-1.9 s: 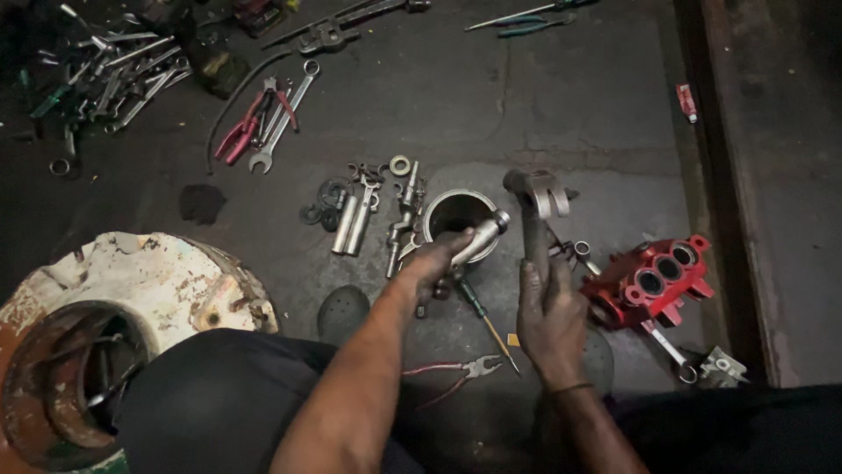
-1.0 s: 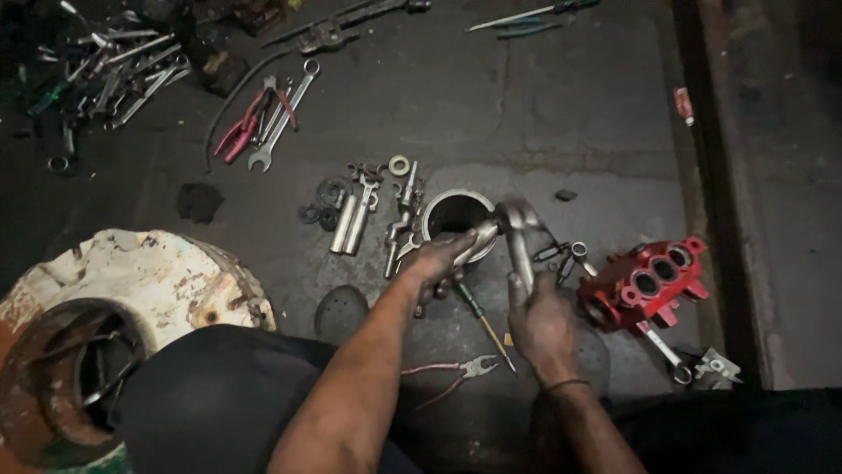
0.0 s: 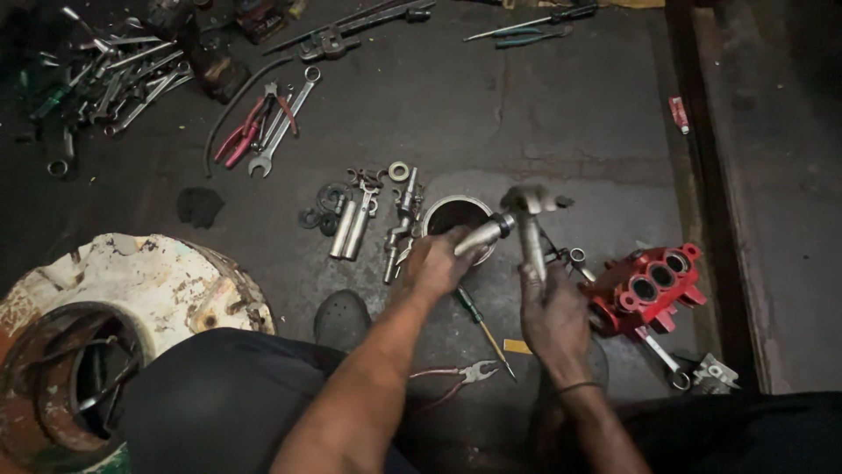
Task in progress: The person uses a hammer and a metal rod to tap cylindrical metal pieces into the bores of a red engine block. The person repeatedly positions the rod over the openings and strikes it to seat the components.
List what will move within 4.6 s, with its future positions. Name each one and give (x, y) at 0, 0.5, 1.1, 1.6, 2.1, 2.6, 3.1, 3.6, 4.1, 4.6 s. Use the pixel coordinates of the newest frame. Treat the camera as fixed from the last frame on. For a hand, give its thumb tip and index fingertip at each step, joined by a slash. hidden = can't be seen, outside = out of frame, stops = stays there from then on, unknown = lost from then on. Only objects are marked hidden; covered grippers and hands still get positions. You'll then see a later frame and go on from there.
claw hammer: (534, 253) (547, 241) (533, 258) (534, 254) (535, 251) (547, 236) (551, 230) (552, 232) (553, 239) (543, 291)
thick steel rod with cross hole: (471, 242) (471, 236) (473, 237) (469, 234) (473, 233) (467, 224) (466, 224) (472, 225) (477, 224) (472, 212)
small ring seal: (504, 224) (504, 219) (505, 223) (495, 213) (501, 213) (494, 205) (492, 202) (501, 208) (506, 207) (486, 183)
left hand: (478, 244)/(470, 226) (478, 246)/(468, 228) (481, 253)/(453, 222) (475, 243)/(459, 225) (481, 245)/(463, 220) (478, 237)/(458, 212) (476, 237)/(458, 223) (480, 232)/(468, 222) (485, 231)/(472, 222) (477, 229)/(475, 218)
right hand: (526, 267)/(542, 278) (533, 261)/(549, 270) (525, 263)/(542, 273) (524, 260)/(541, 271) (524, 258)/(542, 271) (535, 253)/(552, 258) (538, 250)/(551, 264) (537, 249)/(551, 260) (533, 256)/(552, 259) (524, 306)/(541, 309)

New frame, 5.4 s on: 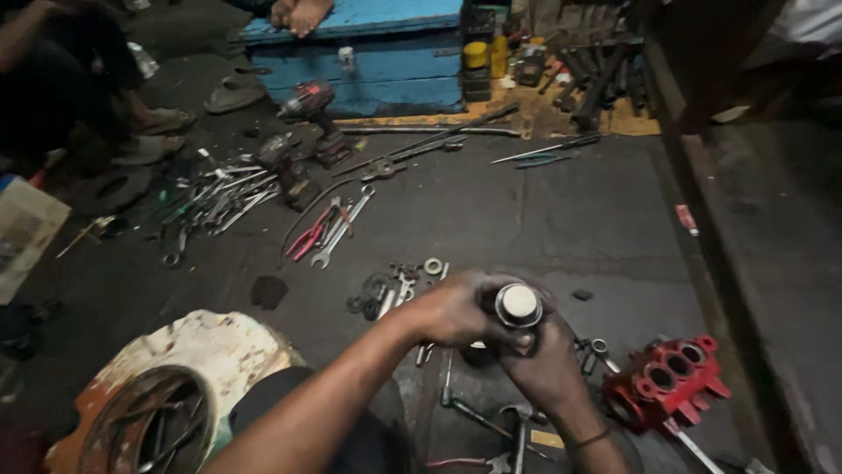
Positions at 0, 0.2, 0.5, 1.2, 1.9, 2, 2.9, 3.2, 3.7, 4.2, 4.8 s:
thick steel rod with cross hole: (517, 312) (546, 310) (592, 362) (563, 377) (591, 339) (602, 350) (461, 311) (426, 270) (405, 257) (419, 256) (414, 261)
small ring seal: (518, 307) (544, 306) (585, 361) (547, 376) (509, 283) (503, 282) (479, 281) (437, 230) (410, 218) (417, 216) (411, 225)
red three-bore engine block: (664, 384) (664, 384) (664, 384) (664, 384) (664, 384) (664, 384) (664, 384) (676, 379) (671, 366) (513, 293) (488, 321)
left hand: (528, 352)/(547, 307) (549, 375)/(571, 297) (585, 375)/(623, 349) (557, 385)/(575, 369) (527, 281)/(535, 276) (510, 268)/(521, 266) (485, 263)/(480, 278) (446, 216)/(442, 228) (418, 203)/(416, 222) (426, 199)/(427, 211) (420, 210)/(422, 222)
right hand: (497, 339)/(515, 294) (537, 327)/(548, 266) (596, 382)/(554, 324) (555, 407)/(531, 360) (586, 361)/(583, 330) (592, 366)/(592, 333) (759, 208)/(744, 210) (709, 369)/(709, 376) (699, 347)/(686, 352) (531, 319)/(539, 267) (497, 339)/(490, 289)

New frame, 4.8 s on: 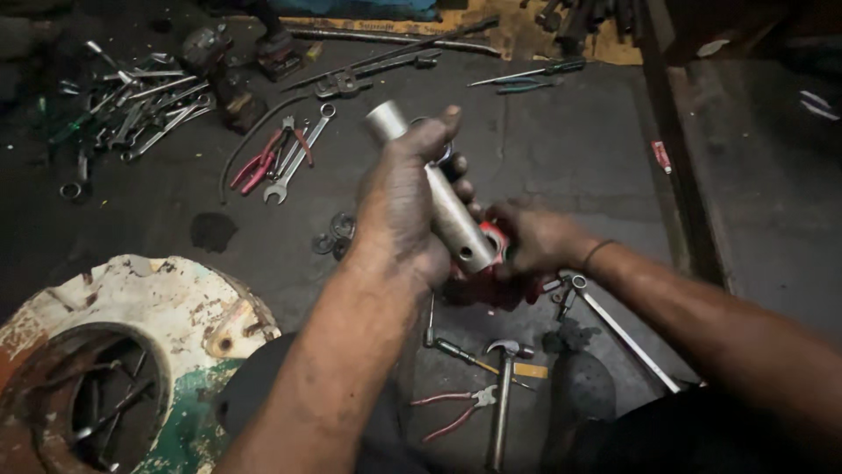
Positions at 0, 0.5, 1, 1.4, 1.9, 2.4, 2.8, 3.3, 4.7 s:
thick steel rod with cross hole: (433, 190) (435, 195) (435, 183) (391, 173) (414, 199) stops
red three-bore engine block: (500, 261) (508, 242) (492, 243) stops
dark greasy rag: (568, 337) (568, 337) (551, 337) (570, 299) (479, 215) (469, 213) (502, 181) (466, 212) (505, 193)
left hand: (449, 120)/(443, 137) (454, 125)/(453, 137) (452, 109)/(446, 132) (404, 115)/(401, 134) (432, 187)/(406, 192) (436, 191)/(412, 185) (433, 184)/(406, 187) (433, 185)/(406, 190) (433, 190)/(409, 194)
right hand: (499, 279)/(489, 223) (520, 254)/(519, 195) (552, 343)/(561, 327) (571, 273)/(582, 273) (472, 214)/(489, 203) (448, 241)/(460, 225) (509, 194)/(504, 183) (478, 235)/(470, 217) (504, 178)/(506, 170)

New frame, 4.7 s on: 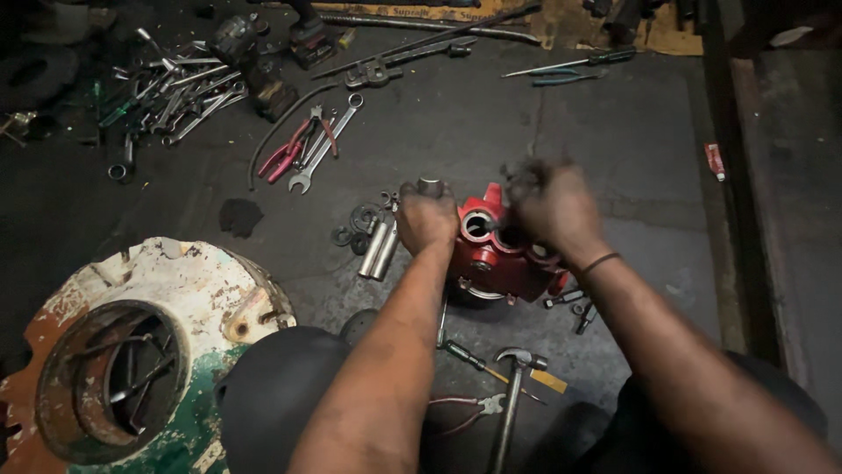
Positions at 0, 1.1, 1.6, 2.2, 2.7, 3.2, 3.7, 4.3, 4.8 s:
dark greasy rag: (521, 195) (540, 230) (498, 226) (533, 212) (509, 210) (494, 223) (578, 181) (544, 227) (472, 251)
right hand: (517, 180)/(521, 171) (538, 238)/(551, 211) (502, 251)/(500, 218) (532, 229)/(525, 206) (508, 221)/(532, 202) (498, 230)/(517, 231) (578, 205)/(573, 179) (542, 221)/(551, 206) (473, 269)/(464, 231)

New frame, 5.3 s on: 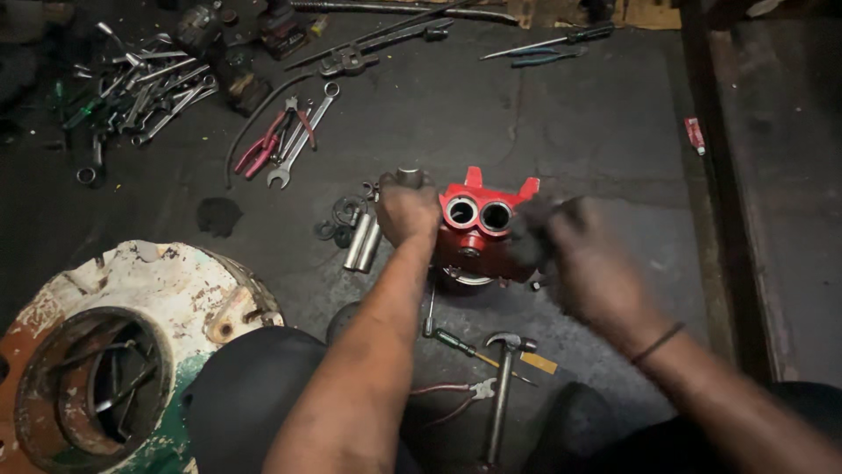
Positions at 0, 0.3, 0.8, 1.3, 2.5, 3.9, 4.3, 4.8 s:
thick steel rod with cross hole: (408, 183) (413, 184) (411, 178) (413, 178) (427, 200) (396, 208) (403, 208) (410, 214)
small ring seal: hidden hidden hidden hidden (478, 170) (461, 208) (460, 212) (463, 216)
dark greasy rag: (529, 237) (518, 306) (487, 275) (510, 283) (545, 240) (530, 268) stops
left hand: (428, 179)/(407, 181) (430, 176)/(405, 181) (430, 174)/(407, 176) (431, 174)/(407, 177) (467, 185)/(471, 186) (433, 196)/(415, 182) (443, 202)/(413, 197) (453, 208)/(418, 184)
right hand: (558, 254)/(535, 211) (514, 315)/(516, 311) (500, 309)/(491, 275) (510, 316)/(502, 286) (502, 172)/(510, 162) (472, 222)/(468, 201) (473, 224)/(464, 189) (477, 222)/(475, 181)

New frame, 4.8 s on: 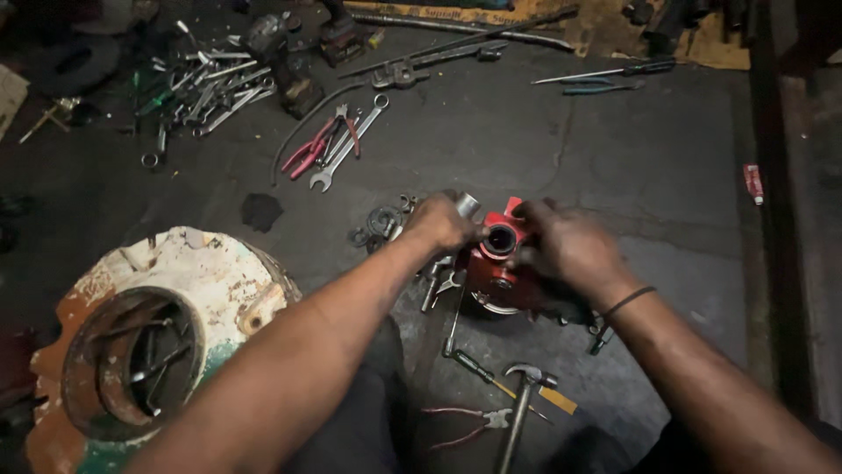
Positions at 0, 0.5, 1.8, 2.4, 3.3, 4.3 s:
claw hammer: (517, 420) (517, 420) (588, 294) (556, 306) (545, 303) (566, 293)
thick steel rod with cross hole: (445, 229) (456, 223) (465, 222) (464, 227) (455, 229) (456, 230)
dark greasy rag: (568, 305) (625, 348) hidden hidden (631, 422) (631, 422)
left hand: (489, 229)/(457, 200) (503, 239)/(467, 207) (505, 244)/(494, 201) (499, 247)/(488, 194) (488, 244)/(485, 204) (484, 243)/(490, 209)
right hand: (513, 250)/(517, 207) (630, 334)/(635, 333) (568, 305)/(586, 304) (537, 311)/(555, 295) (526, 322)/(553, 300) (546, 303)/(573, 303)

